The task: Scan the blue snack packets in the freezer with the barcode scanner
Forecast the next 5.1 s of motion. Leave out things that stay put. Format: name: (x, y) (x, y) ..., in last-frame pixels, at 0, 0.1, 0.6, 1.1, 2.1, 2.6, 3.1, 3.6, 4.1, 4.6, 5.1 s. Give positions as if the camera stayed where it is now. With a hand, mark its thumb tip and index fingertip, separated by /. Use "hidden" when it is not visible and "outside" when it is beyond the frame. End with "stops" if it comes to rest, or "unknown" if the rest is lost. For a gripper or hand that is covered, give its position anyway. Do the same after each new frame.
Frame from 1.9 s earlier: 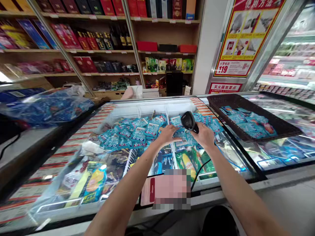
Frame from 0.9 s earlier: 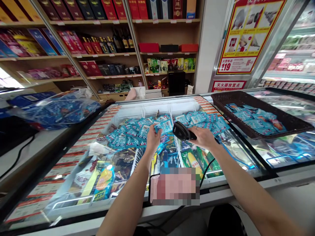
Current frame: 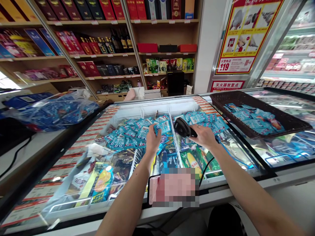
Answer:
black barcode scanner: (184, 128) (185, 126) (193, 120) (194, 118) (191, 121) (188, 123) (186, 124) (183, 129) (182, 130) (184, 127) (199, 116)
blue snack packet: hidden hidden hidden hidden (173, 126) (170, 122) (163, 120) stops
left hand: (161, 130)/(158, 126) (160, 129)/(156, 124) (169, 135)/(171, 132) (172, 133)/(173, 127) (173, 131)/(168, 126) (168, 126)/(164, 124) (159, 123)/(156, 122) (160, 123)/(159, 121) (161, 123)/(161, 121) (160, 123)/(159, 121) (166, 128)/(164, 120)
right hand: (189, 136)/(188, 129) (191, 133)/(191, 127) (196, 127)/(198, 122) (197, 126)/(200, 121) (195, 128)/(196, 122) (192, 130)/(193, 124) (191, 131)/(192, 125) (189, 135)/(188, 128) (188, 137)/(187, 129) (190, 133)/(190, 126) (201, 124)/(204, 119)

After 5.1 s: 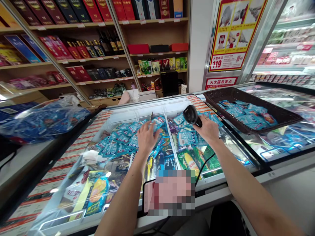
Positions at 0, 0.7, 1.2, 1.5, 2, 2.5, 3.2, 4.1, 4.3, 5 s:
black barcode scanner: (192, 116) (191, 117) (193, 115) (203, 114) (208, 111) (203, 114) (193, 119) (181, 119) (181, 121) (175, 130)
blue snack packet: hidden hidden hidden hidden (196, 134) (189, 137) (171, 133) (151, 128) (151, 131) (154, 127)
left hand: (160, 131)/(157, 123) (155, 135)/(160, 130) (155, 133)/(157, 133) (169, 135)/(170, 130) (203, 141)/(197, 130) (191, 143)/(189, 134) (173, 137)/(176, 129) (152, 132)/(152, 125) (152, 134)/(154, 127) (150, 132)/(147, 124)
right hand: (194, 124)/(198, 119) (194, 125)/(197, 119) (196, 124)/(199, 118) (204, 123)/(209, 120) (207, 119)/(212, 116) (205, 122)/(208, 118) (197, 128)/(199, 121) (185, 128)/(187, 120) (185, 129)/(186, 122) (181, 136)/(180, 128)

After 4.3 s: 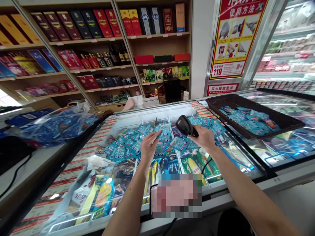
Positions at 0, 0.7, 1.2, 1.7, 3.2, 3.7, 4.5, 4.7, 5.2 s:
black barcode scanner: (186, 127) (180, 135) (178, 138) (182, 133) (191, 125) (190, 125) (191, 125) (190, 125) (183, 133)
blue snack packet: hidden hidden hidden hidden (182, 145) (177, 144) (163, 140) (161, 138) (163, 133)
left hand: (159, 139)/(161, 132) (157, 137)/(154, 129) (158, 137)/(156, 129) (155, 137)/(154, 129) (182, 153)/(180, 139) (180, 152)/(177, 141) (165, 138)/(167, 134) (159, 136)/(163, 133) (163, 138)/(158, 130)
right hand: (189, 134)/(191, 128) (186, 141)/(185, 133) (185, 144)/(184, 137) (187, 139)/(187, 132) (194, 133)/(196, 127) (194, 133)/(196, 127) (194, 133)/(196, 127) (193, 133)/(195, 127) (188, 139)/(188, 132)

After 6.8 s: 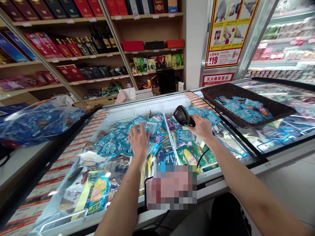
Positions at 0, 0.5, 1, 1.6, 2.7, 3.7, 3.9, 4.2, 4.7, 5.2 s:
black barcode scanner: (183, 117) (183, 117) (183, 117) (183, 118) (177, 125) (175, 130) stops
blue snack packet: hidden hidden (184, 136) (175, 136) (161, 128) (158, 126) stops
left hand: (149, 132)/(144, 123) (158, 135)/(158, 130) (178, 147)/(184, 136) (173, 141)/(171, 141) (160, 133)/(159, 125) (157, 132)/(154, 124) stops
right hand: (189, 124)/(189, 119) (189, 124)/(190, 120) (188, 125)/(189, 120) (188, 126)/(188, 120) (184, 131)/(183, 125) (183, 134)/(181, 129) stops

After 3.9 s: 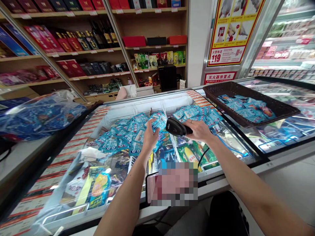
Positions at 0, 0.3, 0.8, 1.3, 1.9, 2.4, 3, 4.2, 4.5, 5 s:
black barcode scanner: (177, 127) (177, 127) (177, 127) (177, 127) (178, 126) (178, 125) (182, 123) (231, 101) (229, 100) (227, 101)
bunch of blue snack packets: hidden hidden hidden (198, 114) (198, 114) (198, 114) (198, 114) (201, 113) (196, 110) (191, 116)
left hand: (159, 129)/(156, 121) (159, 129)/(156, 121) (159, 129)/(156, 121) (159, 129)/(156, 121) (155, 128)/(154, 120) (164, 134)/(168, 127) (158, 130)/(159, 124) (201, 121)/(197, 108) (220, 118)/(218, 108) (211, 129)/(208, 119)
right hand: (184, 132)/(183, 126) (184, 133)/(183, 126) (184, 132)/(183, 127) (184, 132)/(183, 126) (186, 131)/(183, 126) (187, 131)/(185, 125) (190, 129)/(188, 122) (227, 106)/(224, 111) (226, 106)/(223, 110) (224, 108)/(223, 111)

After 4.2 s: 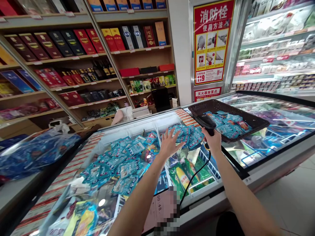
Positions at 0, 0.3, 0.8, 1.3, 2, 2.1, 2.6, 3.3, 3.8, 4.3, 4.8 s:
black barcode scanner: (206, 123) (205, 123) (204, 124) (191, 130) (181, 127) (181, 127) (176, 132) (154, 146) (154, 152) stops
bunch of blue snack packets: (184, 135) (182, 131) (176, 138) (173, 146) (166, 150) (166, 150) (166, 150) hidden hidden hidden hidden
blue snack packet: hidden hidden hidden hidden hidden hidden (153, 143) (134, 148) (138, 149) stops
left hand: (184, 143)/(180, 131) (203, 137)/(201, 127) (195, 149)/(193, 139) (162, 142)/(159, 134) (157, 142)/(158, 138) (156, 142)/(158, 138) (154, 145)/(152, 141) (132, 152)/(129, 149) (137, 151)/(133, 148) stops
right hand: (203, 129)/(203, 132) (202, 128)/(203, 131) (201, 130)/(202, 132) (190, 138)/(193, 136) (180, 134)/(184, 134) (180, 134)/(184, 134) (176, 140)/(180, 137) (160, 152)/(160, 145) (161, 156)/(160, 150) stops

